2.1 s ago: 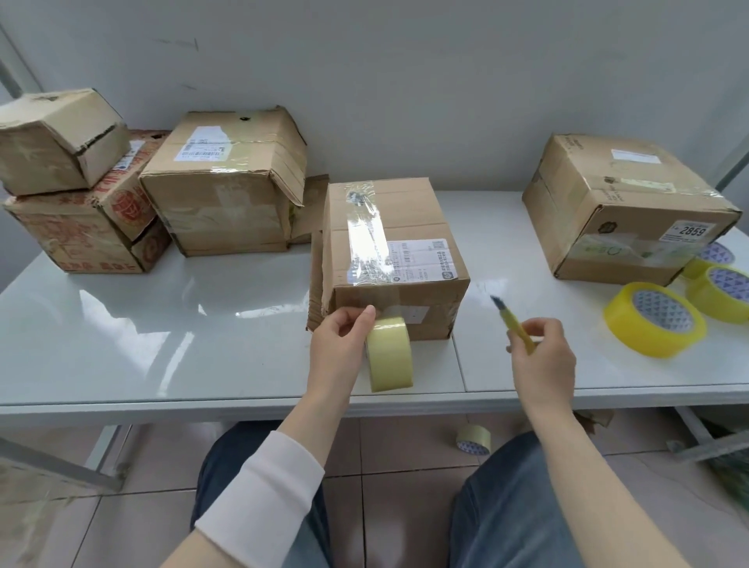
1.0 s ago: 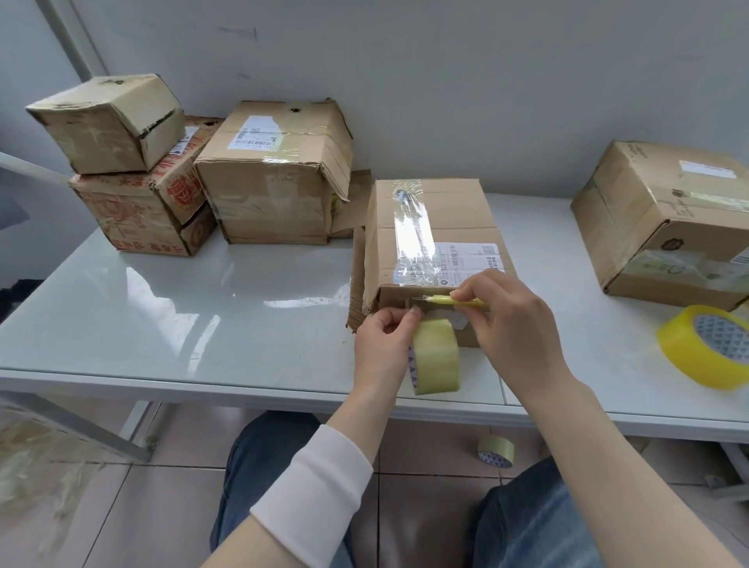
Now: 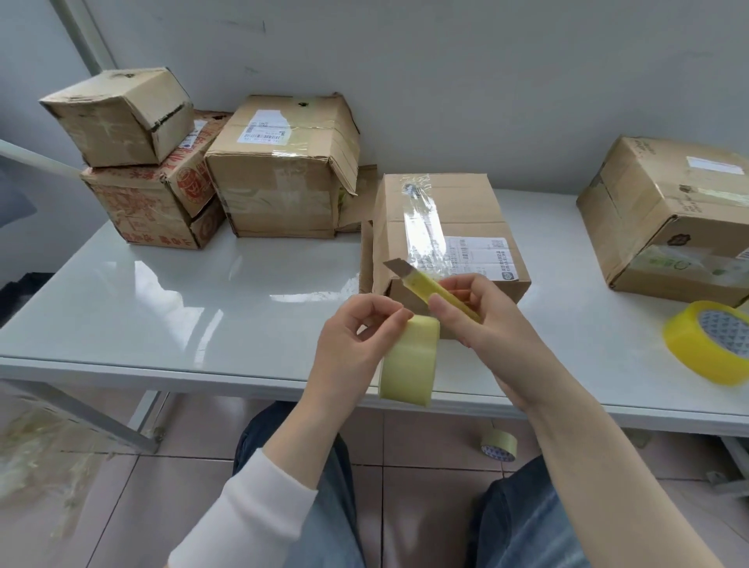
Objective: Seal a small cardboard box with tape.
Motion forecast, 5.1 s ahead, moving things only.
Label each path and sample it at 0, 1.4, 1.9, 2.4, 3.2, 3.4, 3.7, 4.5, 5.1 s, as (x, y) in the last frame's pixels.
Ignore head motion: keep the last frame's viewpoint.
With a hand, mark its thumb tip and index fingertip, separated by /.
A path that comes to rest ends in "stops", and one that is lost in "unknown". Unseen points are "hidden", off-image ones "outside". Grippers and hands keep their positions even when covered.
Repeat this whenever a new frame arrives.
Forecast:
small brown cardboard box: (445, 244) (435, 246) (436, 252) (443, 257) (456, 237) (459, 262) (454, 264) (446, 291) (446, 291)
pale yellowish roll of clear tape: (410, 360) (251, 288) (251, 288) (251, 288) (251, 288) (251, 288) (251, 288) (251, 296) (287, 273)
yellow utility knife: (432, 290) (286, 274) (286, 274) (286, 274) (286, 274) (286, 274) (286, 274) (286, 274) (294, 229)
left hand: (405, 313)/(405, 316) (351, 266)/(343, 281) (430, 172)/(413, 156) (416, 182)/(409, 179) (409, 224)/(418, 206) (450, 255)/(450, 223) (447, 255)/(450, 226) (252, 301)/(259, 294) (287, 254)/(279, 223)
right hand: (427, 297)/(430, 287) (431, 275)/(429, 258) (430, 240)/(461, 206) (425, 239)/(449, 208) (479, 256)/(494, 216) (466, 315)/(479, 282) (489, 262)/(475, 238) (298, 278)/(307, 256) (302, 228)/(303, 229)

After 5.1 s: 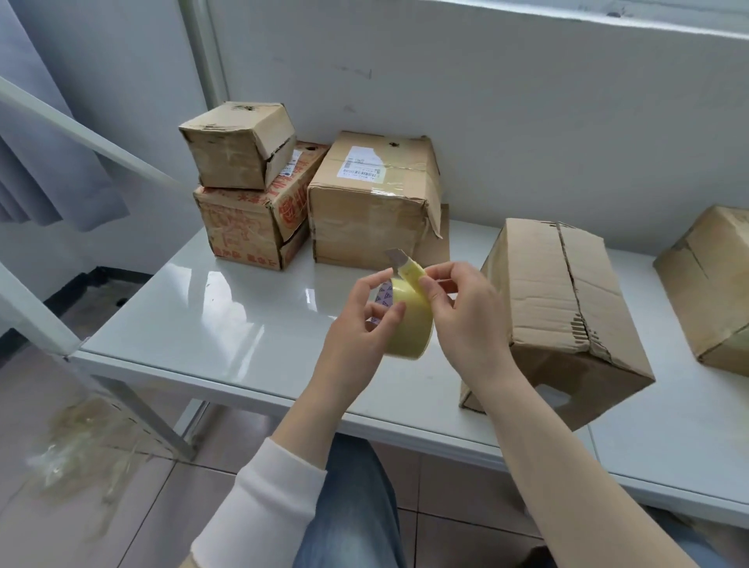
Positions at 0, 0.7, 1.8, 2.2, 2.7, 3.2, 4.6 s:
small brown cardboard box: (562, 322) (562, 322) (562, 322) (562, 322) (562, 322) (562, 322) (513, 349)
pale yellowish roll of clear tape: (401, 316) (543, 273) (633, 280) (680, 276) (698, 290) (643, 273) (602, 245)
yellow utility knife: (413, 274) (611, 210) (648, 414) stops
left hand: (402, 297)/(399, 267) (563, 251)/(564, 244) (637, 216)/(623, 235) (690, 200)/(671, 208) (707, 138)/(688, 144) (666, 118)/(648, 116) (550, 227)/(540, 232)
right hand: (420, 274)/(423, 276) (595, 206)/(601, 215) (685, 329)/(655, 338) (640, 313)/(652, 311) (723, 257)/(685, 297) (628, 272)/(614, 273) (606, 236)/(578, 244)

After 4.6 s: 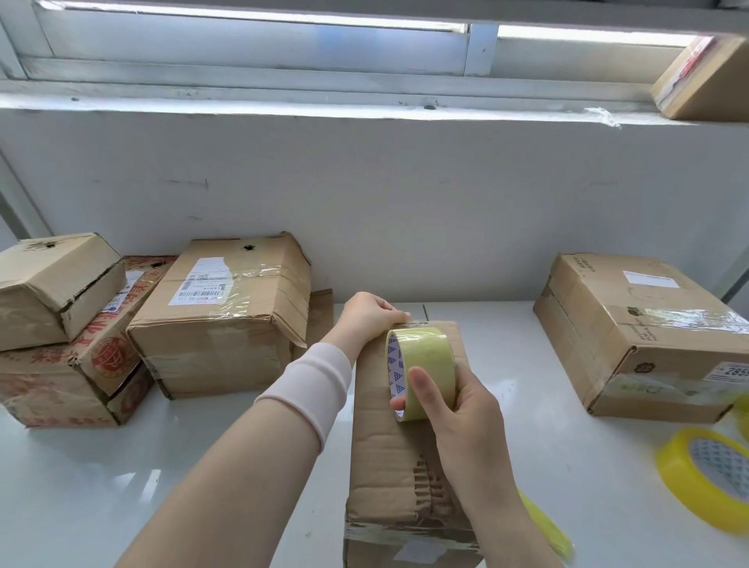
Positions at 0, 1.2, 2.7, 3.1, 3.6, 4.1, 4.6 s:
small brown cardboard box: (407, 457) (409, 450) (412, 441) (414, 450) (405, 467) (437, 469) (423, 438)
pale yellowish roll of clear tape: (421, 372) (404, 366) outside outside outside (437, 336) (431, 355)
left hand: (411, 315)/(401, 324) (385, 310)/(377, 320) (399, 346)/(391, 310) (439, 459)/(453, 397) (404, 502)/(419, 462) (369, 304)/(384, 317) (362, 297)/(370, 314)
right hand: (417, 368)/(407, 365) (403, 373)/(392, 367) (435, 526)/(449, 567) (435, 527)/(445, 564) outside (441, 324)/(427, 327) (463, 341)/(440, 338)

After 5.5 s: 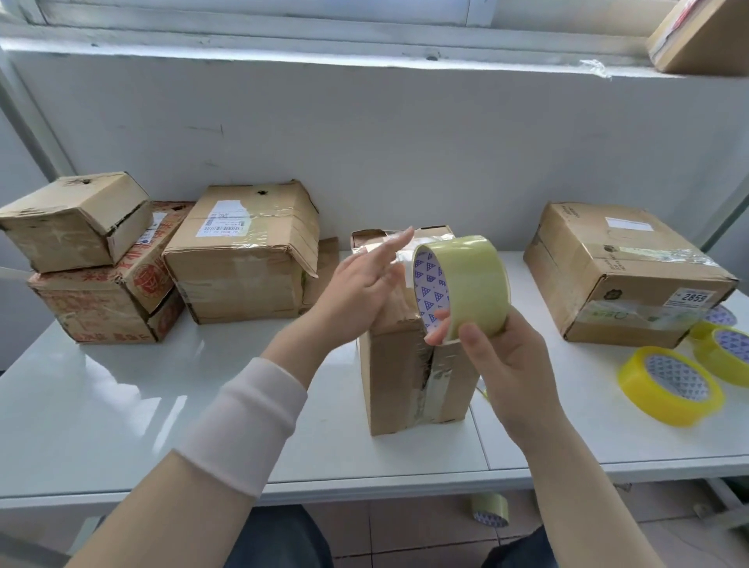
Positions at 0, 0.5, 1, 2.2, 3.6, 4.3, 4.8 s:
small brown cardboard box: (415, 334) (423, 325) (424, 328) (398, 320) (409, 320) stops
pale yellowish roll of clear tape: (460, 288) (469, 382) (454, 387) (381, 221) (443, 352) (437, 392) (437, 457)
left hand: (397, 257)/(409, 227) (382, 264)/(399, 234) (388, 270)/(413, 266) (348, 222)/(341, 235) (348, 232)/(340, 247) (439, 313)/(422, 265) (413, 351)/(394, 320)
right hand: (453, 317)/(434, 322) (473, 377)/(465, 364) (441, 380)/(441, 372) (382, 220)/(380, 222) (458, 309)/(438, 336) (435, 396)/(429, 396) (438, 422)/(451, 462)

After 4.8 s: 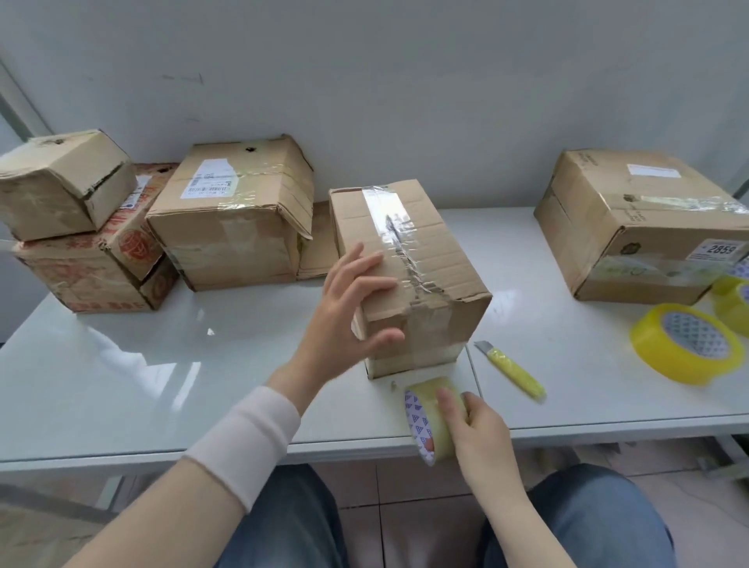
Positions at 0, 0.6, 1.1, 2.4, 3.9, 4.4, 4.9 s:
small brown cardboard box: (407, 279) (425, 282) (387, 273) (383, 253) (410, 337) (410, 334) (418, 331)
pale yellowish roll of clear tape: (435, 419) (438, 399) (416, 208) (407, 304) (395, 214) (396, 216) (404, 227)
left hand: (410, 312)/(391, 280) (398, 246)/(382, 264) (345, 141)/(338, 151) (328, 148)/(329, 146) (358, 217)/(358, 230) (355, 224)/(357, 208) (373, 195)/(385, 223)
right hand: (438, 384)/(450, 423) (446, 384)/(435, 395) (420, 186)/(403, 207) (399, 283)/(396, 309) (389, 216)/(390, 221) (406, 205)/(398, 228) (416, 231)/(405, 232)

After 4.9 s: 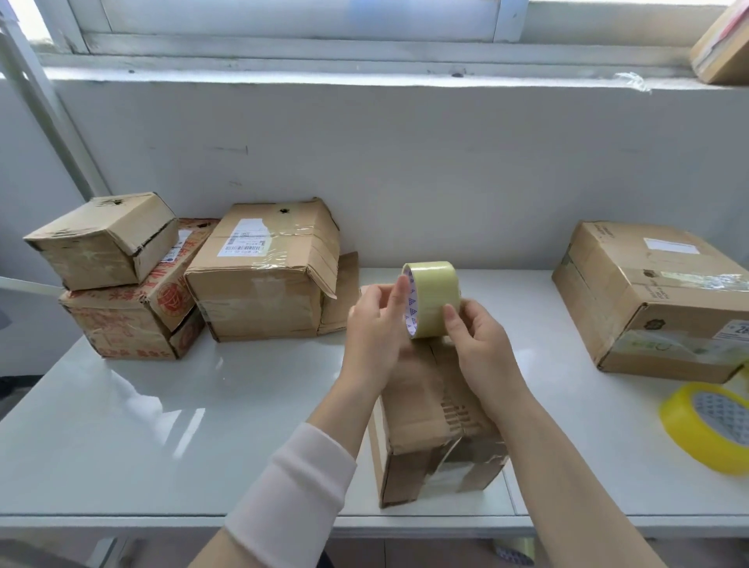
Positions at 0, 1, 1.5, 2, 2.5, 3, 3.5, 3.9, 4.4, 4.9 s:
small brown cardboard box: (435, 404) (435, 404) (435, 404) (426, 394) (433, 397) (428, 396) (436, 388) (420, 348) (427, 350) (427, 350)
pale yellowish roll of clear tape: (429, 299) (426, 293) (427, 294) (426, 292) (438, 312) (459, 362) (484, 513) (450, 436) (443, 461) (448, 458)
left hand: (403, 272)/(412, 295) (403, 274)/(414, 293) (381, 286)/(372, 283) (389, 272)/(402, 263) (399, 271)/(407, 274) (407, 274)/(410, 277) (409, 278)/(411, 274) (453, 342)/(449, 301) (399, 392)/(399, 399) (439, 420)/(439, 420)
right hand: (442, 305)/(432, 307) (496, 348)/(493, 335) (491, 347)/(482, 338) (417, 296)/(421, 291) (436, 322)/(430, 324) (464, 385)/(448, 373) (490, 491)/(468, 497) (455, 412)/(436, 424) (474, 445)/(450, 456) (536, 439)/(546, 425)

